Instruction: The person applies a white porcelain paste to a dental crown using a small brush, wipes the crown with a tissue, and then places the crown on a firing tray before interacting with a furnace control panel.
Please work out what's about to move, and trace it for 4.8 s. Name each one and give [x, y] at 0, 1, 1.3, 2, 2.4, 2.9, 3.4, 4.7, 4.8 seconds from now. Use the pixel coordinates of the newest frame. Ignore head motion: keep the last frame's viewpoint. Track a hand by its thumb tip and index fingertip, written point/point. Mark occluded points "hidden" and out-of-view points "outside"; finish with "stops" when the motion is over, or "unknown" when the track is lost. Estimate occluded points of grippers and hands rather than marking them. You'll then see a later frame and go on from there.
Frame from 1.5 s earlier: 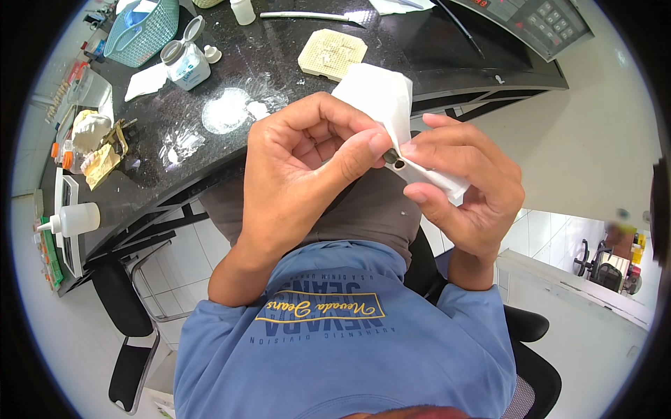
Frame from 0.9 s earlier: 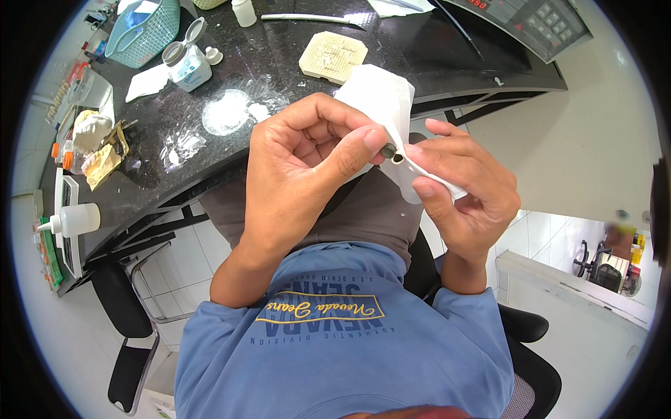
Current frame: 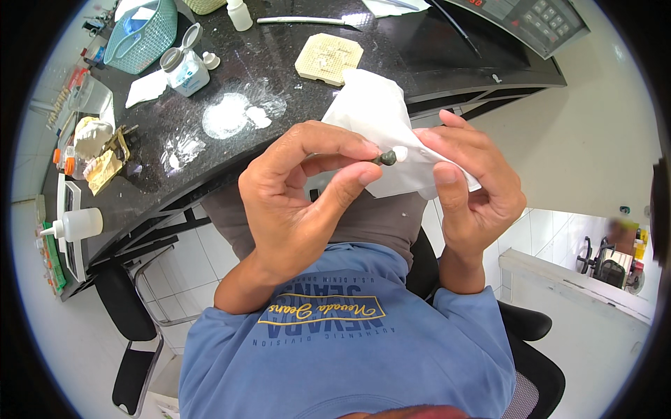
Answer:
white dental crown on a small dark holder: [393, 156] [402, 154] [405, 169] [405, 170] [404, 167] [404, 159] [411, 166] stops
white paper tissue: [386, 131] [388, 132] [399, 137] [397, 142] [392, 140] [404, 138] [405, 147] [385, 126] [394, 137]
left hand: [372, 166]/[364, 147] [384, 172]/[373, 152] [383, 172]/[376, 156] [385, 171]/[380, 154] [386, 171]/[380, 153] [384, 171]/[377, 151] [387, 184]/[379, 164] [384, 175]/[384, 162] [385, 176]/[383, 161]
right hand: [432, 160]/[429, 142] [431, 161]/[431, 141] [448, 145]/[433, 133] [446, 152]/[416, 153] [443, 158]/[412, 154] [470, 126]/[434, 122] [456, 164]/[437, 145] [425, 187]/[415, 156] [436, 161]/[424, 139]

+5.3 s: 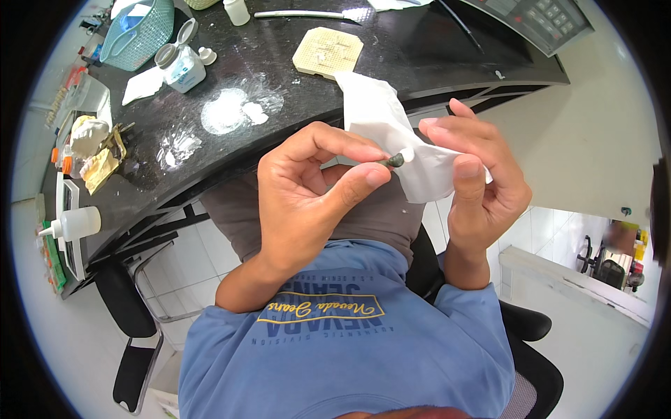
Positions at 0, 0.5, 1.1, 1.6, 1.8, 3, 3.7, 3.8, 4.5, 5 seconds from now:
white dental crown on a small dark holder: [401, 158] [402, 159] [391, 143] [344, 47] outside [297, 25] [332, 35] stops
white paper tissue: [398, 138] [386, 129] [457, 74] outside [406, 5] stops
cream octagonal honeycomb firing tray: [328, 52] [328, 52] [328, 52] [328, 52] [328, 52] [328, 52] [337, 39] [338, 40] [338, 43] [334, 44]
left hand: [382, 170]/[369, 155] [384, 176]/[371, 160] [374, 158]/[362, 141] [322, 68]/[307, 58] outside [292, 40]/[282, 43] [321, 44]/[315, 41] [320, 45]/[314, 41] [321, 49]/[315, 40] [298, 41]/[293, 19]
right hand: [454, 151]/[436, 133] [433, 164]/[419, 149] [545, 42]/[519, 27] [429, 3]/outside [510, 68]/[513, 54] [360, 64]/[366, 9] [346, 82]/[356, 21] [346, 82]/[354, 20] [347, 81]/[357, 19] [350, 80]/[359, 16]

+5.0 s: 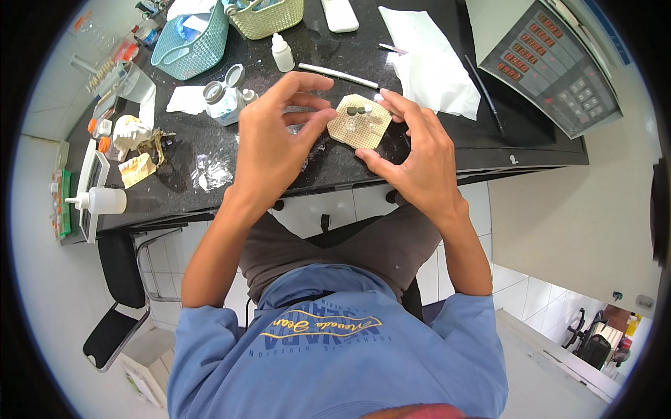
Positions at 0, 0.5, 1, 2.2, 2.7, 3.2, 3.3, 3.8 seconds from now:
white dental crown on a small dark holder: [360, 110] [469, 56] [603, 49] [600, 55] [600, 55] hidden hidden hidden
cream octagonal honeycomb firing tray: [360, 123] [461, 75] [593, 48] [592, 53] [592, 53] [592, 53] [592, 53] hidden
left hand: [330, 112]/[330, 88] [268, 137]/[261, 115] [255, 148]/[253, 131] [259, 144]/[257, 127] [260, 145]/[258, 126] [280, 143]/[280, 127] [289, 149]/[294, 134] [283, 234]/[262, 211]
right hand: [369, 153]/[389, 95] [471, 109]/[506, 50] [600, 61]/[613, 56] [619, 114]/[620, 110] [589, 123]/[595, 112] [570, 134]/[570, 126] [558, 160]/[552, 150] [439, 186]/[446, 179]

